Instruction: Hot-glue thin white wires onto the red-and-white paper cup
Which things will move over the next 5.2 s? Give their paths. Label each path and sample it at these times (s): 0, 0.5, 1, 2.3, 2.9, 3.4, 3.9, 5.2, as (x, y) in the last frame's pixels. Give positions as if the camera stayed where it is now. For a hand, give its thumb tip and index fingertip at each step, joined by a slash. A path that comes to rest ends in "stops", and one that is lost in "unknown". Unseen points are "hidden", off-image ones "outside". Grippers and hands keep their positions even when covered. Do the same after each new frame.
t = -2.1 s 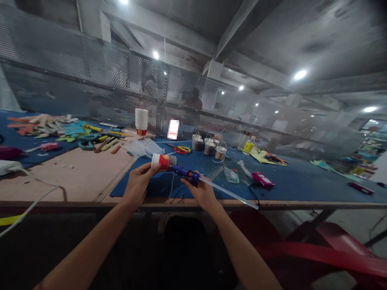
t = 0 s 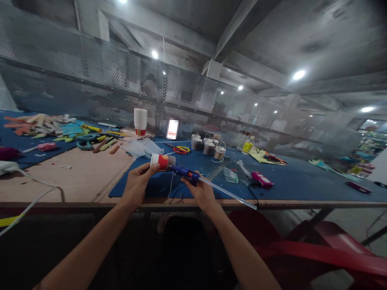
red-and-white paper cup: (162, 162) (162, 162) (163, 162) (163, 162) (162, 162) (174, 151) (183, 143) (187, 153)
blue hot glue gun: (186, 174) (187, 173) (188, 173) (195, 166) (206, 162) (203, 168) hidden hidden
left hand: (161, 163)/(163, 163) (160, 163)/(162, 163) (162, 164)/(163, 162) (161, 164)/(162, 164) (160, 162)/(162, 162) (175, 146)/(175, 150) (184, 139)/(183, 144) (188, 150)/(188, 154)
right hand: (182, 179)/(187, 179) (182, 178)/(187, 177) (182, 177)/(187, 174) (188, 171)/(192, 181) (203, 164)/(209, 173) (206, 165)/(211, 169) (188, 155)/(189, 156) (195, 149)/(196, 150)

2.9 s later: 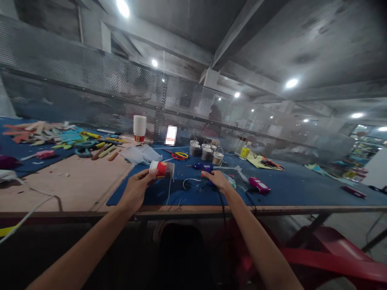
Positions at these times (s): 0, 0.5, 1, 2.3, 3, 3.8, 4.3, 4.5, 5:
red-and-white paper cup: (161, 169) (173, 158) (182, 150) (186, 159) stops
left hand: (159, 169)/(161, 169) (174, 153)/(174, 157) (182, 146)/(182, 151) (187, 157)/(187, 160) (187, 158)/(188, 160) (187, 159)/(189, 161) (189, 158)/(189, 163) (189, 158)/(190, 162) (186, 157)/(187, 159)
right hand: (202, 171)/(207, 179) (205, 171)/(209, 175) (186, 161)/(188, 163) (194, 156)/(194, 157) (193, 157)/(194, 158) (193, 157)/(194, 159) (193, 157)/(194, 159) (193, 157)/(194, 159) (197, 153)/(193, 159)

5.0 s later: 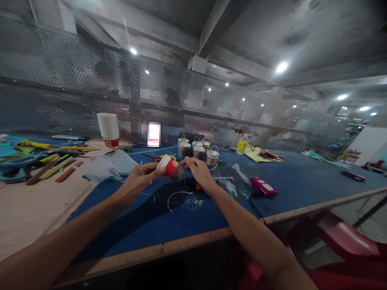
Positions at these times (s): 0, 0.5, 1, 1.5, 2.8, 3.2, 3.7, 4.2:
red-and-white paper cup: (170, 168) (167, 164) (161, 160) (158, 158) (151, 158) (156, 160) stops
blue hot glue gun: (193, 183) (193, 183) (193, 183) (193, 183) (216, 141) (183, 161) (183, 164) (183, 164)
left hand: (168, 167)/(171, 167) (164, 164)/(167, 162) (160, 162)/(162, 161) (158, 161)/(157, 159) (151, 158)/(149, 157) (156, 159)/(155, 160) (157, 160)/(158, 159) (158, 160)/(159, 158)
right hand: (185, 158)/(180, 165) (173, 169)/(178, 161) (177, 169)/(177, 168) (203, 170)/(206, 174) (207, 146)/(208, 146) (178, 168)/(180, 172) (178, 170)/(180, 165) (179, 171)/(182, 166)

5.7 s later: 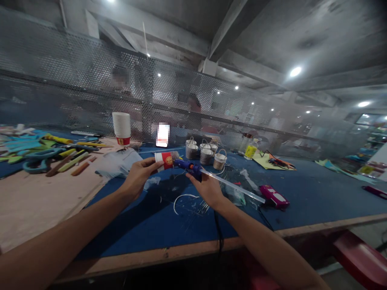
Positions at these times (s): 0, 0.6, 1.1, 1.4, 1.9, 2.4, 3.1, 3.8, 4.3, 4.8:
blue hot glue gun: (190, 168) (190, 169) (190, 170) (190, 170) (190, 170) (194, 165) (200, 173) (202, 175) (203, 176) hidden
right hand: (188, 175)/(191, 172) (188, 176)/(190, 173) (188, 176)/(190, 174) (188, 176)/(191, 174) (187, 177)/(191, 174) (188, 170)/(192, 176) (199, 173)/(208, 184) (177, 174)/(178, 171) (174, 172)/(173, 175) (178, 170)/(178, 172)

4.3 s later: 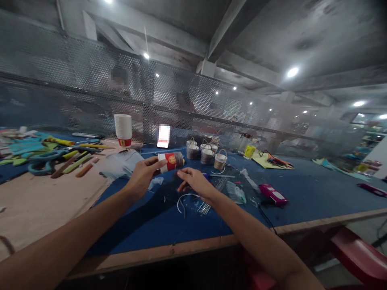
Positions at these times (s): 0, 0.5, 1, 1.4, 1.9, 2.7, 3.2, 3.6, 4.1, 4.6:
red-and-white paper cup: (171, 161) (173, 166) (175, 172) (176, 173) (177, 175) (178, 177) (174, 170) (174, 161) (177, 158) (179, 160)
left hand: (170, 160)/(169, 159) (173, 163)/(173, 163) (176, 171)/(176, 168) (178, 170)/(178, 170) (178, 172)/(178, 171) (176, 174)/(177, 173) (172, 161)/(171, 159) (183, 173)/(182, 168) (176, 168)/(175, 162) (173, 163)/(172, 160)
right hand: (177, 172)/(176, 175) (181, 170)/(181, 172) (183, 168)/(184, 169) (184, 167)/(185, 169) (184, 166)/(186, 169) (183, 167)/(186, 170) (180, 167)/(182, 167) (183, 163)/(183, 163) (179, 167)/(184, 162) (183, 168)/(184, 170)

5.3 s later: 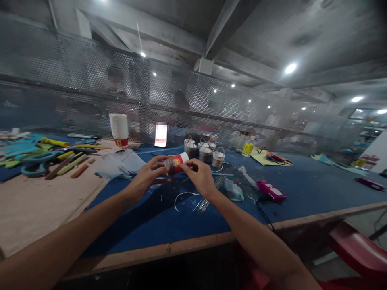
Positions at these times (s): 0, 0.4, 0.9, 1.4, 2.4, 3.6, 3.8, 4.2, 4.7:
red-and-white paper cup: (177, 164) (179, 171) (185, 182) (176, 163) (166, 153) (171, 157) stops
blue hot glue gun: hidden hidden (200, 178) (197, 174) (195, 157) (191, 165) stops
left hand: (173, 167)/(171, 158) (177, 173)/(175, 163) (179, 183)/(181, 174) (170, 165)/(169, 161) (163, 158)/(155, 156) (170, 162)/(163, 158) stops
right hand: (181, 164)/(182, 167) (184, 162)/(185, 165) (189, 156)/(187, 158) (198, 179)/(205, 175) (192, 163)/(193, 168) (186, 171)/(188, 166) (186, 171)/(188, 167) stops

